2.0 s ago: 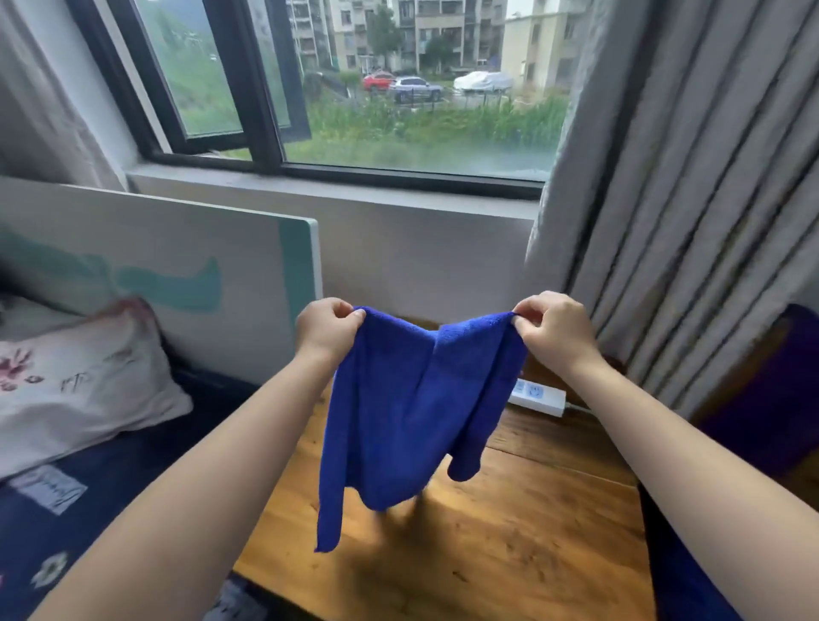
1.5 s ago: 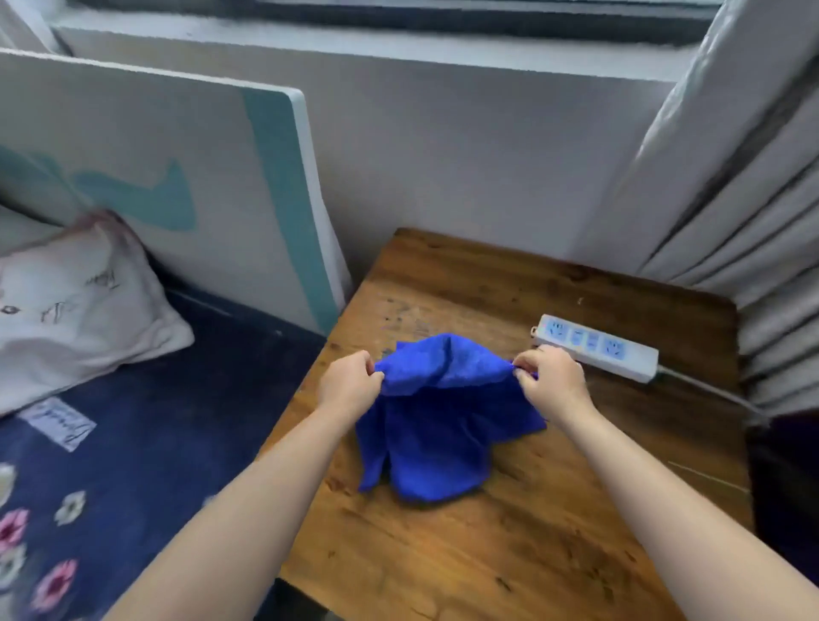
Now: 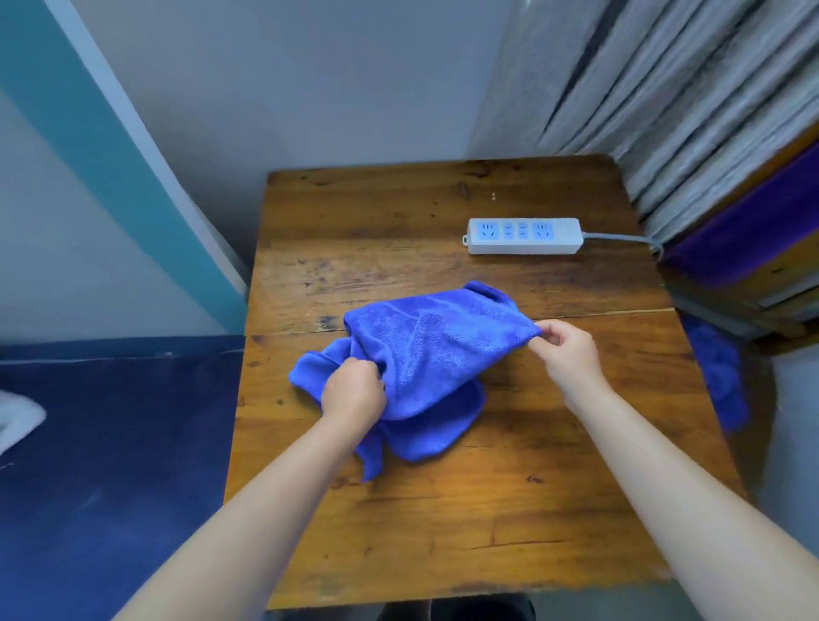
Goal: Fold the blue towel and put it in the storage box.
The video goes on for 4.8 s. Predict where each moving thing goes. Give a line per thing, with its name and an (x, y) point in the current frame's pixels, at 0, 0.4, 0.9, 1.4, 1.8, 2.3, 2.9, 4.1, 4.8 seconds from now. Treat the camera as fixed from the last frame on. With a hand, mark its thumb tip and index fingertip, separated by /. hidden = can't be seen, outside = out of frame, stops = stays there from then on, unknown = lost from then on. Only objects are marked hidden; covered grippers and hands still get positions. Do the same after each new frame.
blue towel: (416, 361) (393, 325) (387, 351) (324, 196) (367, 364) (370, 377) (375, 347) (371, 369) (385, 381)
left hand: (371, 376)/(368, 383) (247, 240)/(261, 264) (205, 245)/(212, 248) (137, 183)/(121, 189) (243, 440)/(248, 429) (264, 385)/(270, 385) (275, 271)/(267, 262) (253, 303)/(262, 310) (311, 335)/(316, 340)
right hand: (525, 338)/(519, 330) (548, 209)/(529, 217) (530, 158)/(517, 160) (459, 66)/(441, 82) (505, 395)/(508, 399) (474, 336)/(470, 344) (419, 247)/(416, 241) (439, 253)/(435, 256) (448, 253)/(440, 259)

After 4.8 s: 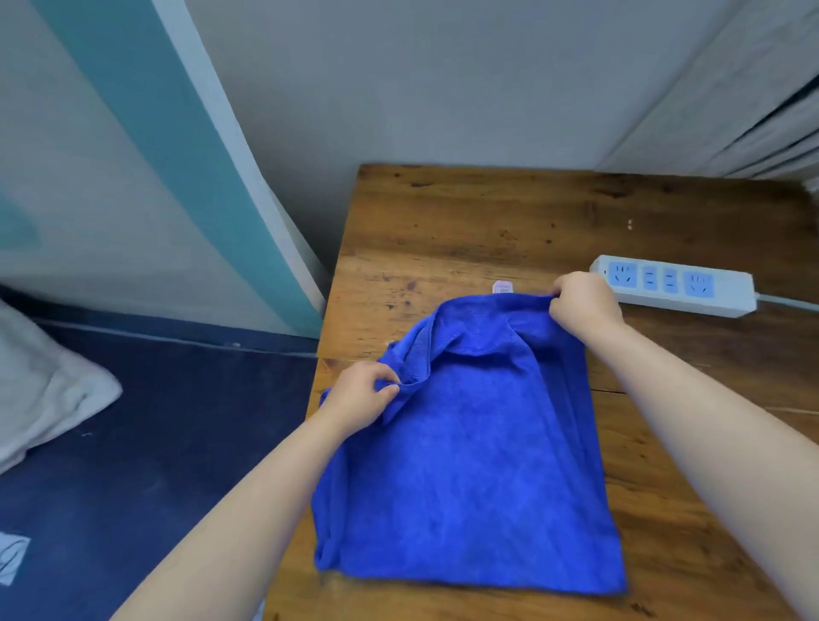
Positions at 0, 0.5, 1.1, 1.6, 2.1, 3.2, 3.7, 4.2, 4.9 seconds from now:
blue towel: (471, 448) (469, 470) (470, 469) (470, 471) (459, 458) (452, 450) (448, 462) (448, 454) (449, 452)
left hand: (392, 378)/(396, 382) (374, 391)/(377, 390) (390, 395)/(388, 387) (343, 354)/(341, 364) (274, 348)/(273, 361) (335, 478)/(333, 476) (296, 502)/(294, 510) (306, 489)/(304, 479) (317, 497)/(318, 489)
right hand: (570, 301)/(555, 303) (579, 415)/(573, 416) (564, 407)/(552, 402) (612, 343)/(603, 340) (669, 330)/(659, 325) (514, 507)/(520, 474) (533, 506)/(524, 523) (582, 575)/(583, 556) (602, 542)/(595, 541)

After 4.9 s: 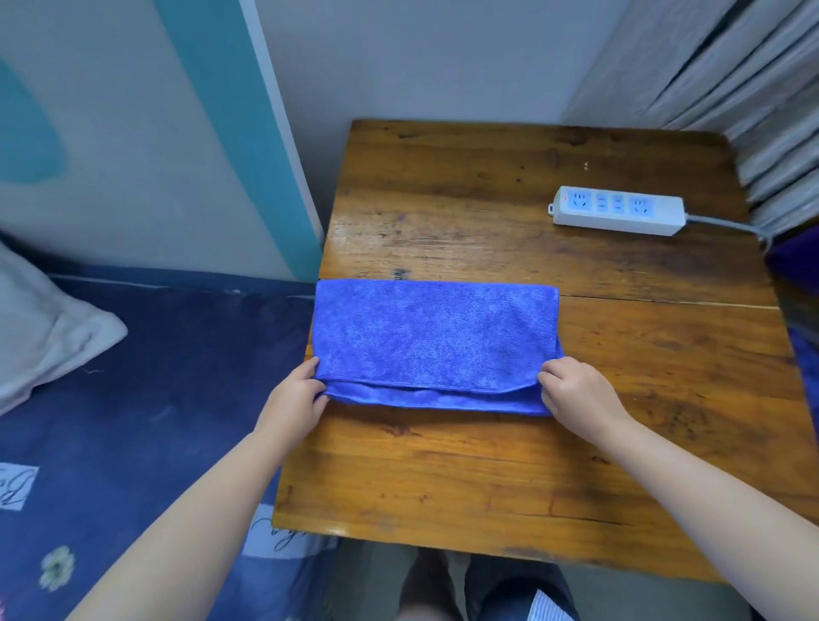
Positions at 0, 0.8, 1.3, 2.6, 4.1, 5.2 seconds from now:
blue towel: (438, 343) (437, 344) (438, 346) (563, 93) (468, 362) (471, 373)
left hand: (324, 388)/(323, 386) (308, 400)/(308, 400) (312, 359)/(310, 361) outside (331, 459)/(344, 456) (371, 253)/(365, 277)
right hand: (565, 406)/(559, 400) (565, 424)/(563, 422) (572, 364)/(572, 363) outside (588, 488)/(576, 476) (538, 257)/(530, 250)

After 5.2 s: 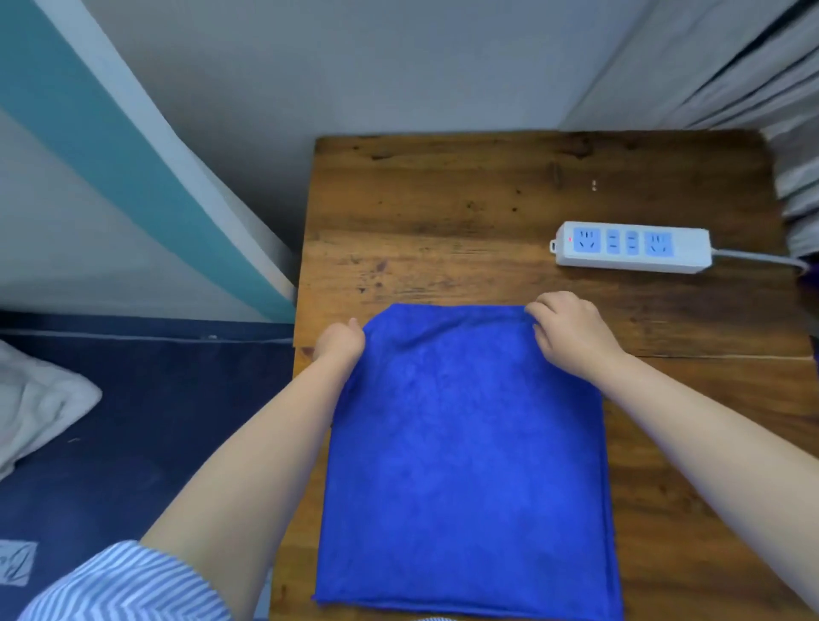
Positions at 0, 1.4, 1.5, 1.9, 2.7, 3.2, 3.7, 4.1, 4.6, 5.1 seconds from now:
blue towel: (467, 455) (467, 443) (469, 443) (460, 432) (462, 413) (457, 426) (459, 434) (463, 454) (461, 448) (462, 466)
left hand: (349, 318)/(344, 339) (345, 302)/(340, 313) (333, 297)/(341, 303) (324, 290)/(317, 291) (384, 408)/(388, 385) (377, 596)/(373, 581) (366, 570)/(365, 564) (352, 580)/(358, 583) (336, 612)/(353, 596) (344, 562)/(352, 548)
right hand: (538, 318)/(529, 304) (529, 319)/(517, 319) (531, 317)/(520, 318) (547, 306)/(541, 295) (553, 400)/(551, 381) (541, 593)/(543, 586) (529, 596)/(542, 594) (557, 589)/(560, 616) (569, 601)/(558, 604) (594, 590)/(588, 594)

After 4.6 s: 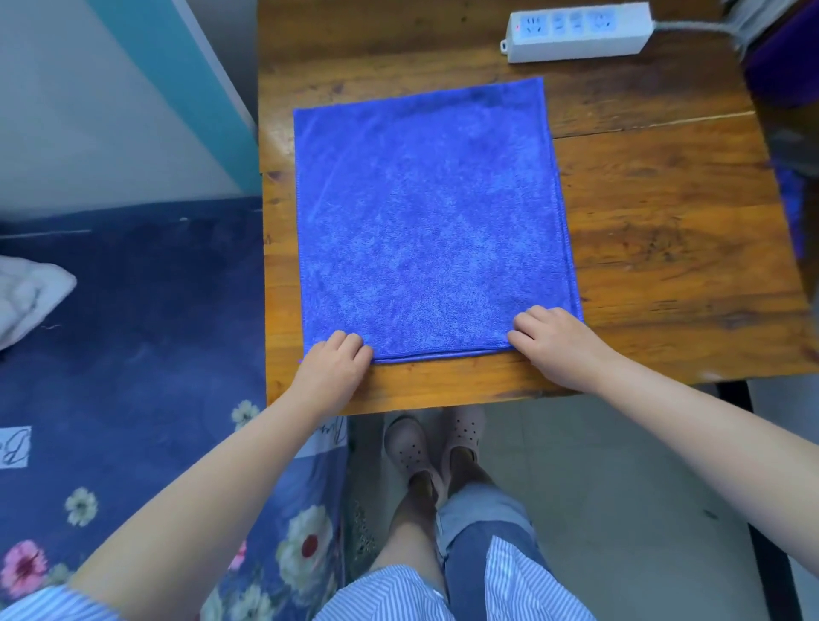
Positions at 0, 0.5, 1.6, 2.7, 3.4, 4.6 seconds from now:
blue towel: (433, 224) (432, 224) (444, 299) (439, 287) (439, 287) (434, 294)
left hand: (331, 397)/(345, 375) (331, 336)/(339, 334) (301, 229)/(314, 225) (409, 260)/(398, 224) (421, 336)/(407, 297) (449, 304)/(435, 264)
right hand: (548, 353)/(537, 351) (566, 319)/(562, 330) (568, 223)/(564, 235) (428, 263)/(421, 228) (457, 348)/(464, 310) (564, 323)/(569, 323)

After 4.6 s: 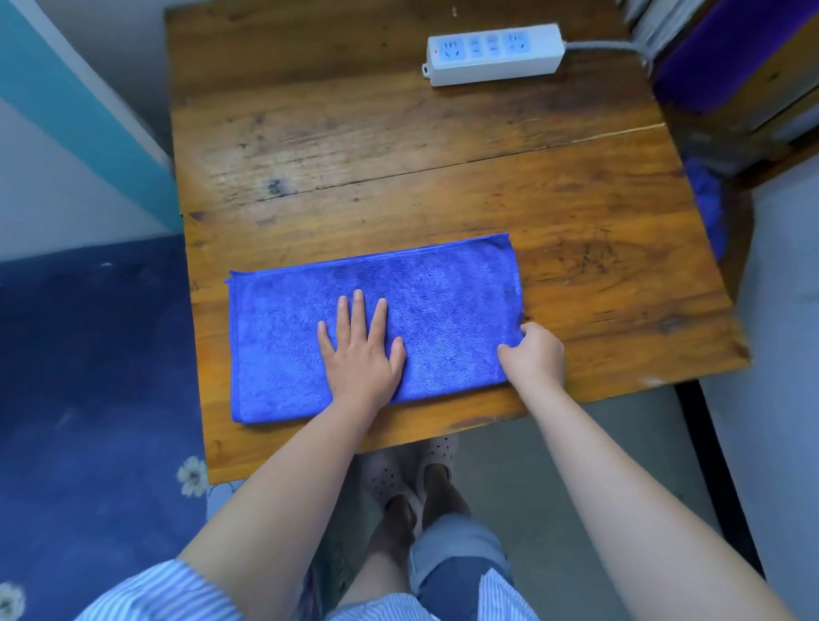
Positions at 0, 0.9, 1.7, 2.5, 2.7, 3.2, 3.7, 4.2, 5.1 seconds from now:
blue towel: (377, 327) (304, 314) (306, 316) (300, 318) (301, 317) (301, 316) (295, 318) (254, 323) hidden
left hand: (394, 335)/(377, 294) (189, 359)/(197, 348) (261, 307)/(253, 332) (244, 286)/(243, 289) (229, 282)/(225, 264) (291, 361)/(276, 318) (304, 435)/(278, 393) (239, 439)/(232, 418) unknown
right hand: (509, 344)/(515, 342) (278, 372)/(266, 328) (347, 393)/(333, 322) (330, 397)/(308, 342) (332, 393)/(311, 342) (370, 404)/(339, 355) (360, 365)/(351, 361) (329, 327)/(330, 325) unknown

